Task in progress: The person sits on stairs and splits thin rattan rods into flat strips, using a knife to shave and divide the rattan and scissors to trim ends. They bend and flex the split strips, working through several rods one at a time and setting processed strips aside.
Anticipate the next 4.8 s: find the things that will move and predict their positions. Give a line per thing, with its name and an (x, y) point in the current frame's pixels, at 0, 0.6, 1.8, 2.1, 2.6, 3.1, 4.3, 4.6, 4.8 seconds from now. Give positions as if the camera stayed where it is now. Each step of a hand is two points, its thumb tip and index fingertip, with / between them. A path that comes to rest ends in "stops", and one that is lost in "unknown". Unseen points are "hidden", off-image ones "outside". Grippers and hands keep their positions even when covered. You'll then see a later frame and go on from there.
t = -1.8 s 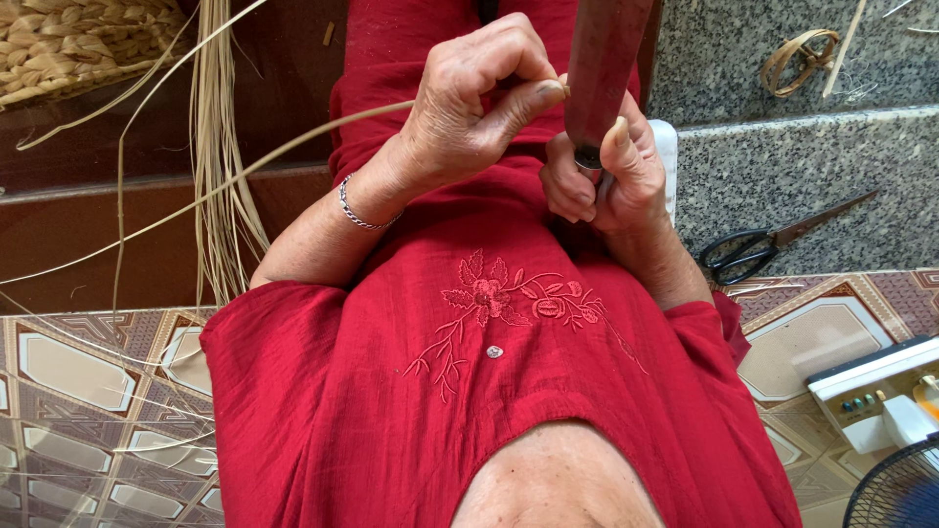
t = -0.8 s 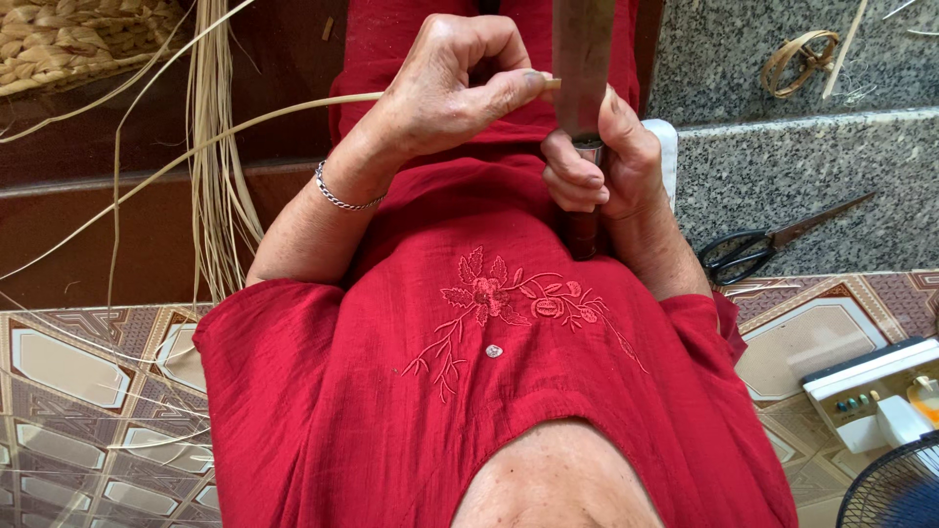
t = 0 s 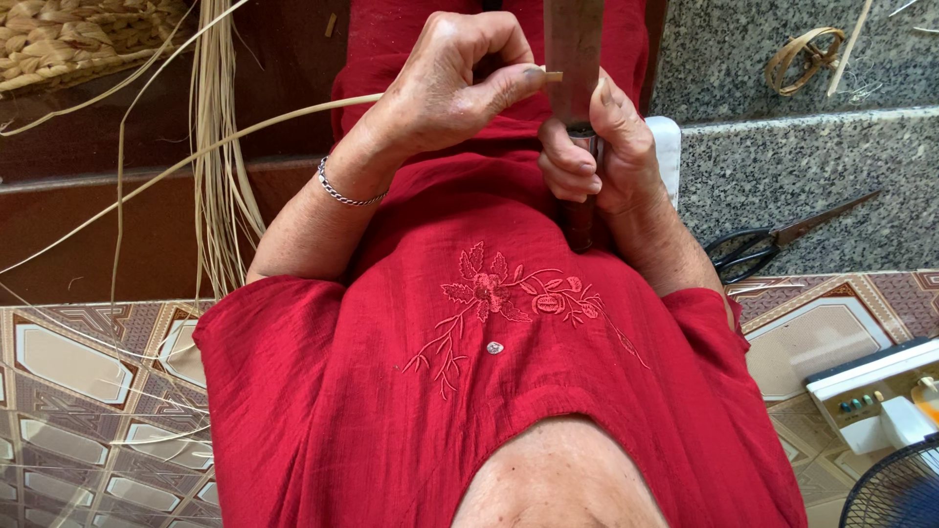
knife with broad blade and wooden handle: (575, 106) (575, 99) (569, 100) (588, 81) (575, 79) (598, 79) (588, 465) (576, 473) (656, 461)
long thin rattan strip: (352, 100) (357, 92) (360, 105) (376, 95) (396, 85) (396, 95) (396, 246) (391, 256) (513, 363)
left hand: (543, 75)/(517, 77) (528, 57)/(503, 66) (533, 70)/(513, 73) (543, 56)/(515, 39) (555, 72)/(520, 78) (523, 95)/(513, 99) (486, 414)/(495, 384) (488, 437)/(498, 421) (514, 366)/(512, 323)
right hand: (615, 94)/(563, 80) (612, 68)/(549, 72) (605, 70)/(554, 74) (626, 53)/(588, 56) (606, 67)/(576, 87) (635, 56)/(586, 63) (668, 401)/(543, 426) (657, 428)/(533, 448) (735, 397)/(589, 400)

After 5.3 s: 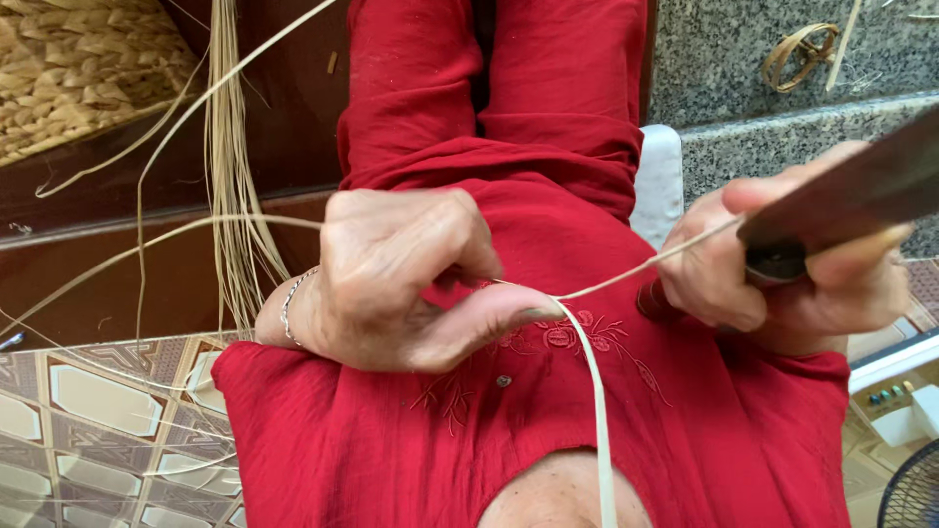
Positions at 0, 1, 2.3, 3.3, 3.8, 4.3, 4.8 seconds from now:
knife with broad blade and wooden handle: (814, 213) (599, 258) (673, 103) (690, 58) (646, 38) (628, 59) (640, 41)
long thin rattan strip: (550, 298) (563, 278) (502, 159) (471, 91) (523, 30) (614, 68) (617, 47)
left hand: (560, 314)/(482, 277) (553, 277)/(479, 250) (497, 165)/(431, 177) (462, 94)/(427, 110) (510, 33)/(473, 48) (597, 61)/(547, 73) (601, 51)/(561, 57)
right hand: (909, 235)/(742, 178) (664, 282)/(592, 272) (727, 93)/(652, 70) outside/(711, 32) (687, 24)/(666, 83) (663, 93)/(603, 78) (678, 58)/(623, 55)

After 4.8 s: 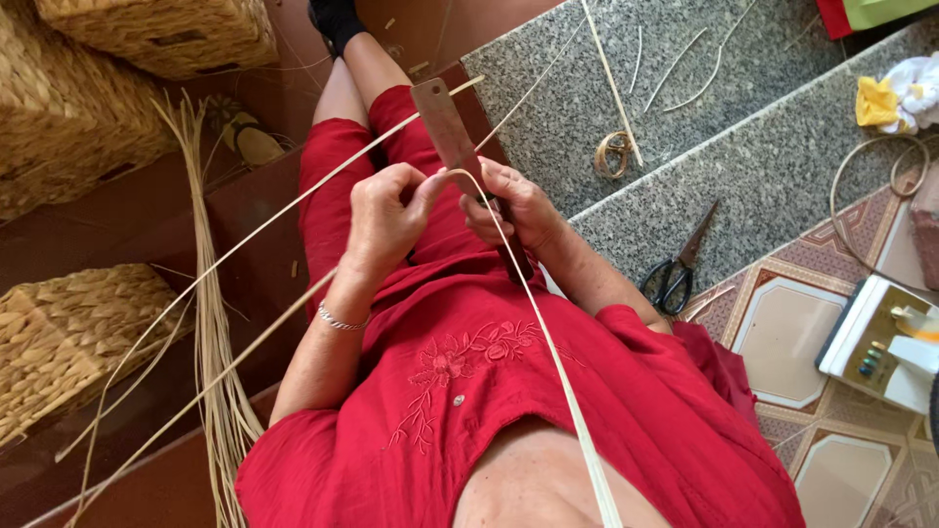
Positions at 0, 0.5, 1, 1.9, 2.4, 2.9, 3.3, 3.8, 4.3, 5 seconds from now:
knife with broad blade and wooden handle: (464, 164) (463, 161) (460, 147) (452, 123) (448, 107) (451, 96) (416, 152) (407, 212) (401, 467) (473, 197)
long thin rattan strip: (452, 172) (434, 180) (415, 176) (372, 173) (365, 162) (348, 159) (395, 144) (394, 238) (382, 445) (363, 288)
left hand: (443, 176)/(423, 189) (430, 183)/(411, 194) (408, 179)/(401, 184) (366, 175)/(357, 186) (357, 167)/(348, 172) (346, 156)/(345, 167) (386, 150)/(374, 164) (387, 241)/(362, 251) (377, 432)/(337, 401) (363, 289)/(316, 307)
right hand: (489, 164)/(459, 175) (485, 154)/(447, 161) (475, 137)/(441, 143) (450, 94)/(424, 107) (434, 70)/(422, 92) (454, 73)/(415, 77) (433, 133)/(398, 153) (446, 226)/(402, 242) (468, 408)/(402, 427) (497, 176)/(439, 185)

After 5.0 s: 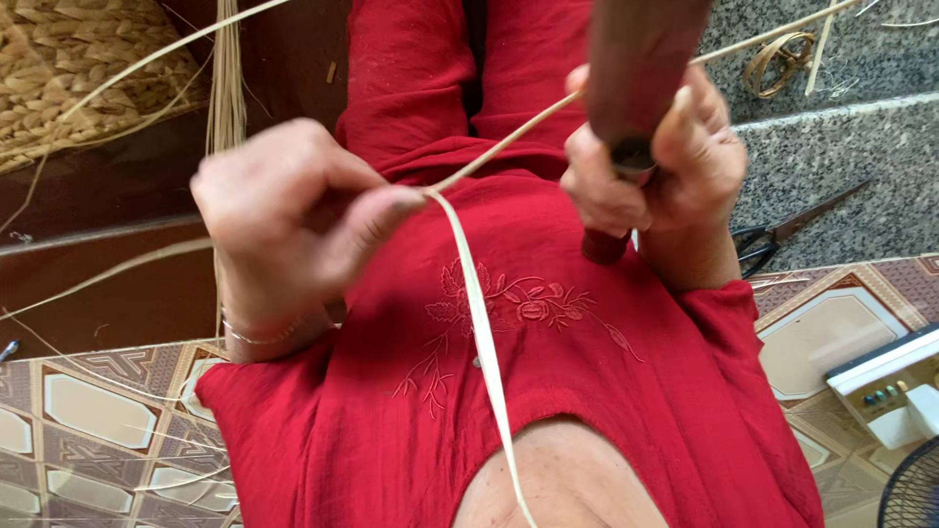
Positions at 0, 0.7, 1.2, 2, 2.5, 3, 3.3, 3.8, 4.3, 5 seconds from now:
knife with broad blade and wooden handle: (634, 110) (626, 55) (577, 57) (495, 61) (490, 37) outside outside outside outside (420, 442)
long thin rattan strip: (431, 192) (414, 123) (406, 87) (443, 39) (453, 28) (405, 9) (388, 2) (367, 2) outside (387, 405)
left hand: (430, 192)/(363, 194) (404, 122)/(387, 126) (392, 89)/(375, 97) (433, 42)/(409, 59) (432, 35)/(412, 54) (393, 21)/(389, 25) (378, 12)/(375, 16) (363, 5)/(363, 7) outside (374, 364)/(355, 359)
right hand: (694, 92)/(589, 68) outside/(646, 39) unknown

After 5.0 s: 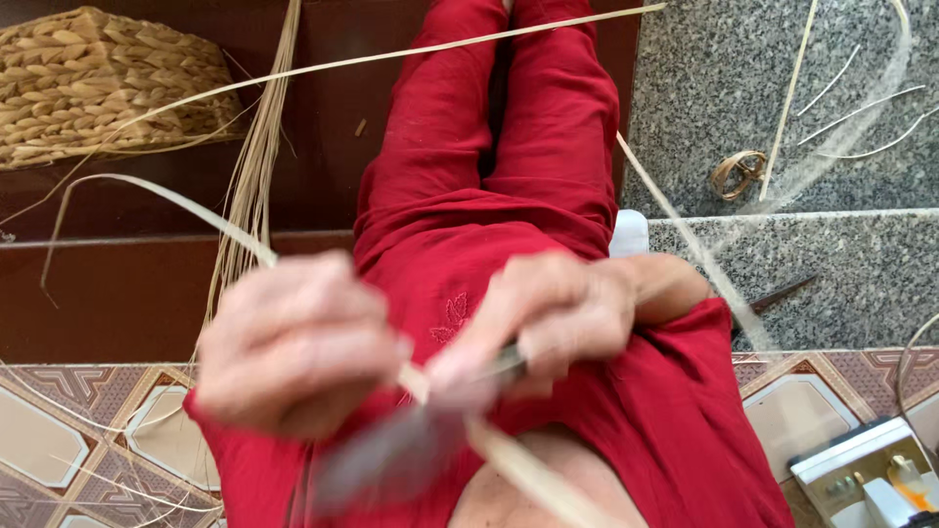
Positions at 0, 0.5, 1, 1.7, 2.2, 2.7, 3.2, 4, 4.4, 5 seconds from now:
knife with broad blade and wooden handle: (433, 425) (484, 311) (618, 131) (605, 102) (602, 102) (606, 133) (474, 122) (503, 68) (515, 47) (533, 43)
long thin rattan strip: (414, 381) (381, 307) (442, 210) (417, 158) (422, 132) (383, 108) (429, 113) (413, 101) (398, 92) (410, 30)
left hand: (409, 343)/(404, 327) (374, 285)/(348, 260) (412, 193)/(387, 187) (411, 159)/(398, 158) (402, 141)/(394, 139) (383, 113)/(380, 115) (419, 116)/(412, 116) (410, 108)/(411, 107) (394, 98)/(397, 96) (406, 41)/(407, 41)
right hand: (530, 340)/(460, 358) (571, 308)/(469, 322) (663, 123)/(571, 109) (646, 34)/(615, 70) (620, 26)/(621, 61) (653, 40)/(618, 74) (493, 99)/(446, 104) (522, 44)/(484, 53) (522, 11)/(489, 28) (553, 6)/(494, 1)

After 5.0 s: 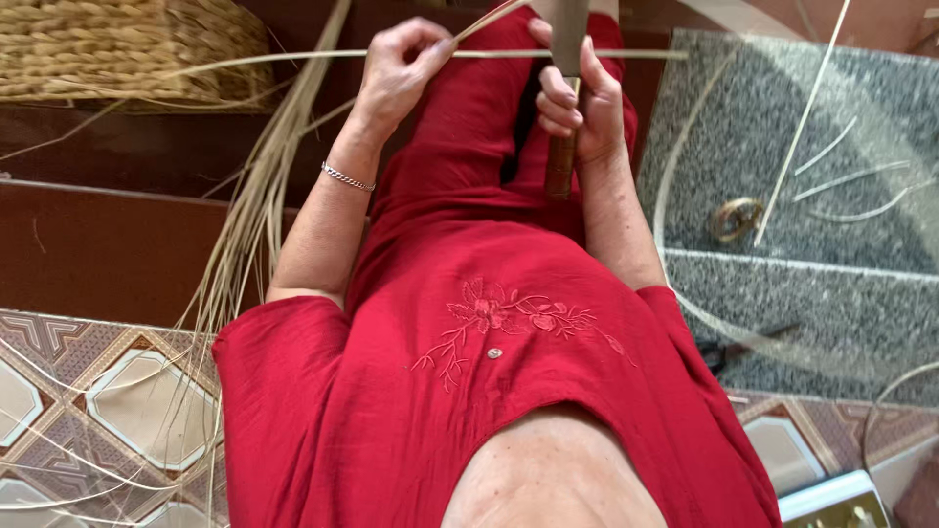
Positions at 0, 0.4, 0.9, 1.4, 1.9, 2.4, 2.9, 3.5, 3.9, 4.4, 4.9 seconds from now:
knife with broad blade and wooden handle: (568, 70) (554, 118) (476, 392) (565, 236) (567, 121) (591, 102) (584, 114) (588, 123) (581, 132) (539, 123) (538, 113)
long thin rattan strip: (456, 40) (510, 81) (457, 349) (421, 275) (473, 226) (466, 172) (485, 132) (468, 130) (450, 111) (448, 89) (464, 99)
left hand: (451, 49)/(452, 49) (500, 90)/(494, 86) (449, 333)/(462, 296) (396, 250)/(390, 224) (462, 223)/(450, 198) (464, 164)/(448, 146) (456, 129)/(444, 129) (470, 132)/(465, 124) (453, 116)/(451, 110) (440, 98)/(431, 89) (444, 102)/(440, 98)
right hand: (592, 40)/(538, 27) (588, 92)/(534, 85) (570, 308)/(482, 352) (593, 268)/(502, 313) (621, 131)/(528, 142) (641, 60)/(573, 70) (605, 49)/(596, 83) (614, 44)/(610, 86) (646, 98)/(585, 124) (583, 142)/(517, 113) (567, 73)/(507, 81)

